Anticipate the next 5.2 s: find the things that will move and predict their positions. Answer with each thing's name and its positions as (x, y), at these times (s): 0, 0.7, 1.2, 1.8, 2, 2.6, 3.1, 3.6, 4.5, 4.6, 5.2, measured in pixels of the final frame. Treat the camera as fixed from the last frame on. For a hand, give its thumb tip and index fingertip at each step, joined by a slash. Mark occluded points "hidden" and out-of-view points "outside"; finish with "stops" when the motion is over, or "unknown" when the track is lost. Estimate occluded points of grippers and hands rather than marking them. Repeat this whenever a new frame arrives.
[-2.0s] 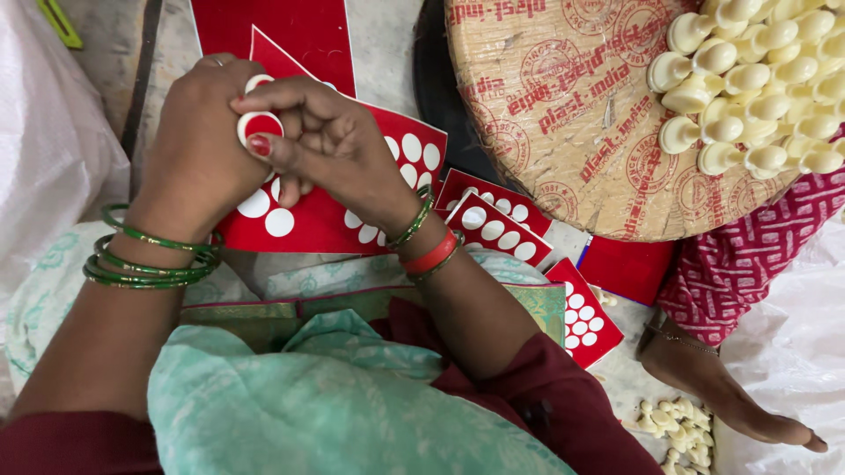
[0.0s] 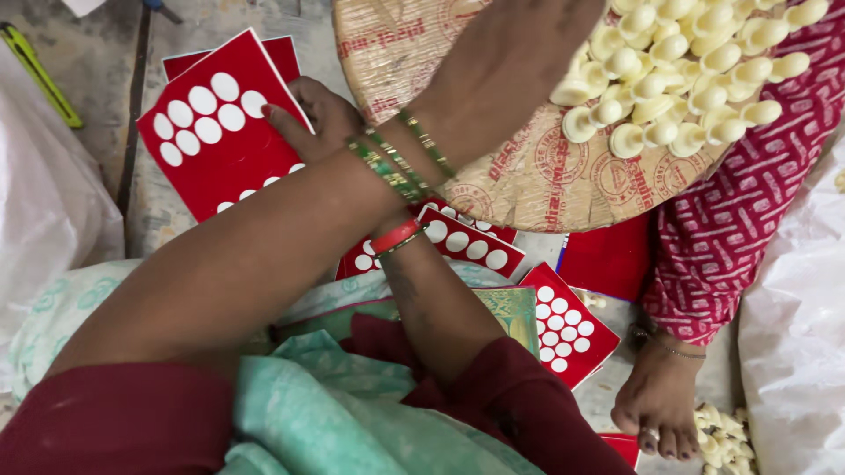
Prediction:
red felt sticker sheet with white circles: (238, 148) (239, 162) (233, 160) (249, 159) (252, 157) (253, 148) (248, 181) (243, 203) (254, 206) (254, 199) (263, 213)
cream chess piece: hidden (533, 34) (559, 44) (88, 33) outside (157, 172) (167, 190) (167, 189) (177, 202) (179, 201) (205, 196)
cream chess piece: hidden hidden hidden hidden (16, 124) (139, 148) (155, 153) (155, 152) (185, 167) (186, 166) (213, 162)
left hand: (556, 42)/outside (488, 114)/(498, 43) (529, 57)/(528, 27) (174, 53)/(180, 43) (80, 142)/(69, 139) (212, 154)/(174, 150) (225, 163)/(186, 166) (226, 168)/(192, 169) (234, 192)/(206, 184) (233, 190)/(206, 181) (244, 191)/(238, 171)
right hand: (267, 111)/(269, 99) (266, 115)/(273, 110) (259, 118)/(270, 112) (273, 96)/(280, 98) (298, 97)/(300, 97) (305, 100)/(333, 53) (239, 171)/(223, 125) (242, 175)/(236, 148) (268, 155)/(262, 149) (276, 129)/(273, 129) (212, 176)/(207, 165)

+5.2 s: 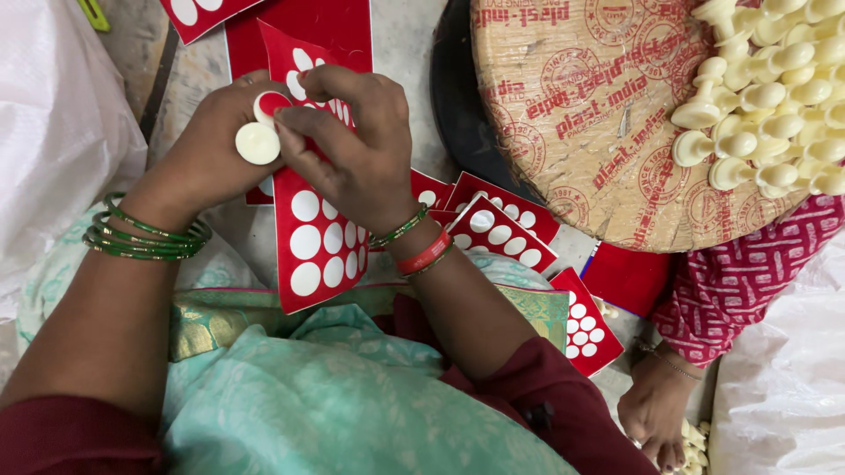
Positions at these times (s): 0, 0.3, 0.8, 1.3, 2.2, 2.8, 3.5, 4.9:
red felt sticker sheet with white circles: (314, 172) (310, 173) (311, 175) (314, 172) (305, 152) (291, 97) (276, 139) (275, 140)
cream chess piece: (257, 142) (254, 140) (259, 141) (244, 143) (151, 116) (165, 81) (220, 109) (236, 106)
cream chess piece: (272, 107) (266, 104) (272, 105) (260, 113) (174, 80) (143, 44) (185, 65) (206, 72)
left hand: (299, 145)/(296, 122) (298, 141)/(297, 114) (299, 141)/(296, 120) (294, 141)/(286, 118) (266, 127)/(198, 129) (255, 91)/(195, 86) (275, 93)/(241, 86) (269, 95)/(246, 78)
right hand: (283, 125)/(289, 114) (281, 129)/(284, 116) (287, 128)/(291, 111) (283, 145)/(265, 126) (366, 70)/(377, 57) (298, 105)/(320, 39) (300, 118)/(292, 86) (305, 107)/(312, 97)

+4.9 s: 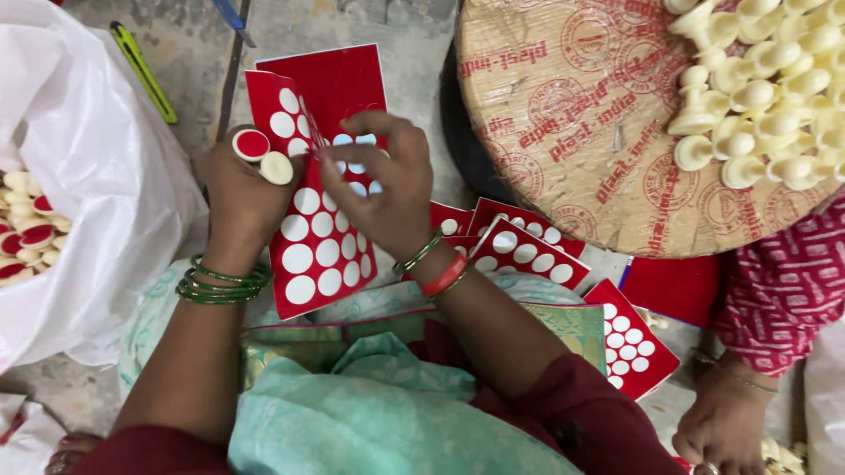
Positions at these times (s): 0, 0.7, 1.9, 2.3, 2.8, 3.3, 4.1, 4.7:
red felt sticker sheet with white circles: (310, 191) (328, 205) (337, 195) (349, 220) (313, 184) (336, 186) (336, 163) (333, 177)
cream chess piece: (276, 168) (296, 173) (285, 176) (300, 190) (188, 180) hidden hidden hidden
cream chess piece: (251, 144) (275, 150) (269, 148) (283, 158) (173, 145) hidden hidden hidden
left hand: (303, 155)/(283, 144) (320, 169)/(302, 160) (326, 166)/(305, 164) (338, 173)/(307, 184) (271, 167)/(211, 167) (99, 155)/(45, 132) (545, 51)/(555, 18) (553, 65)/(571, 30)
right hand: (330, 162)/(335, 153) (306, 187)/(316, 182) (324, 163)/(333, 119) (311, 174)/(318, 177) (355, 133)/(364, 105) (350, 131)/(364, 99) (345, 115)/(355, 83) (349, 131)/(355, 104)

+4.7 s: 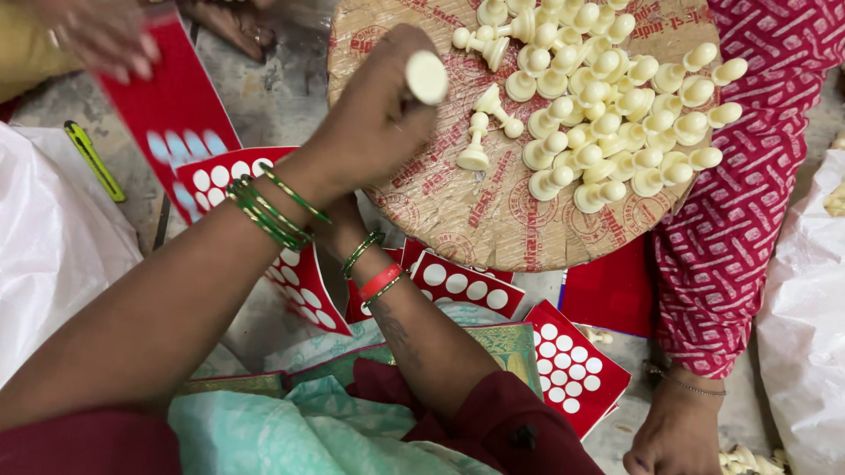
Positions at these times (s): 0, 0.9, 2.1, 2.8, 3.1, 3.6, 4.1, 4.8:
red felt sticker sheet with white circles: (271, 231) (278, 218) (292, 225) (287, 278) (258, 214) (234, 203) (231, 199) (237, 195)
cream chess piece: (425, 77) (110, 193) (156, 209) (208, 235) (152, 201) (157, 203) (162, 207) (168, 209)
cream chess piece: (474, 142) (128, 160) (188, 188) (237, 249) (190, 202) (199, 205) (205, 209) (210, 213)
left hand: (427, 111)/(430, 82) (180, 155)/(142, 163) (194, 183)/(156, 193) (248, 273)/(256, 251) (220, 219)/(202, 199) (237, 212)/(199, 215) (241, 214)/(198, 213) (245, 217)/(200, 218)
right hand: (282, 187)/(287, 163) (282, 171)/(286, 155) (317, 181)/(314, 166) (289, 220)/(279, 190) (261, 231)/(263, 185) (253, 233)/(251, 192) (269, 211)/(260, 195) (283, 202)/(281, 197)

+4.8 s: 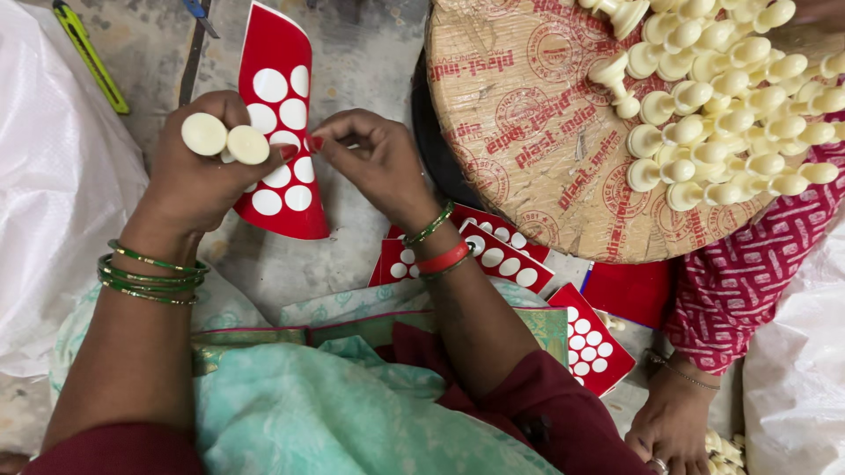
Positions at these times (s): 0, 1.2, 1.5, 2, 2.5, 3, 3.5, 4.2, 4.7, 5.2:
red felt sticker sheet with white circles: (280, 129) (302, 129) (305, 127) (317, 125) (317, 124) (316, 124) (335, 125) (338, 128) (316, 154) (326, 194)
cream chess piece: (203, 133) (239, 140) (239, 143) (239, 143) (236, 143) (234, 141) (245, 153) (245, 151) (183, 136) (216, 142)
cream chess piece: (247, 145) (278, 147) (278, 150) (278, 152) (276, 152) (273, 153) (286, 168) (284, 171) (212, 160) (253, 165)
left hand: (286, 156)/(238, 149) (291, 160)/(254, 154) (292, 162)/(258, 154) (296, 162)/(262, 157) (293, 162)/(260, 155) (294, 161)/(253, 155) (313, 163)/(267, 163) (311, 170)/(270, 163) (286, 167)/(222, 160) (294, 185)/(256, 168)
right hand: (325, 144)/(322, 138) (293, 165)/(299, 155) (297, 171)/(300, 158) (298, 169)/(303, 160) (297, 174)/(298, 162) (299, 178)/(292, 160) (292, 175)/(280, 148) (278, 190)/(275, 156) (348, 112)/(365, 70) (332, 126)/(328, 105)

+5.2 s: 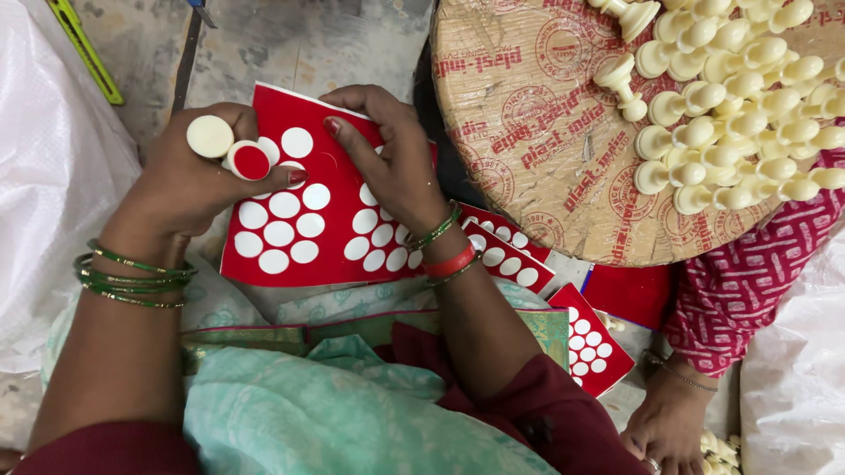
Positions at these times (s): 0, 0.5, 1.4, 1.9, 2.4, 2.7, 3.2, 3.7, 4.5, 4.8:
red felt sticker sheet with white circles: (323, 191) (296, 164) (287, 166) (324, 162) (323, 162) (315, 155) (338, 174) (345, 188) (287, 160) (288, 133)
cream chess piece: (210, 136) (174, 111) (191, 120) (279, 147) (279, 146) (259, 141) (289, 174) (300, 185) hidden hidden
cream chess piece: (248, 161) (218, 130) (237, 143) hidden hidden hidden (322, 172) (326, 183) hidden hidden
left hand: (290, 181)/(251, 164) (271, 139)/(224, 127) (284, 152)/(227, 147) (302, 156)/(285, 127) (299, 156)/(284, 133) (292, 159)/(275, 124) (312, 182)/(315, 144) (321, 185)/(309, 158) (8, 113)/outside (17, 106)/outside
right hand: (330, 121)/(326, 99) (291, 162)/(296, 108) (331, 137)/(319, 127) (305, 162)/(312, 148) (289, 169)/(292, 158) (292, 167)/(277, 149) (285, 183)/(291, 153) (306, 140)/(301, 165) (353, 92)/(351, 106) (377, 75)/(365, 81)

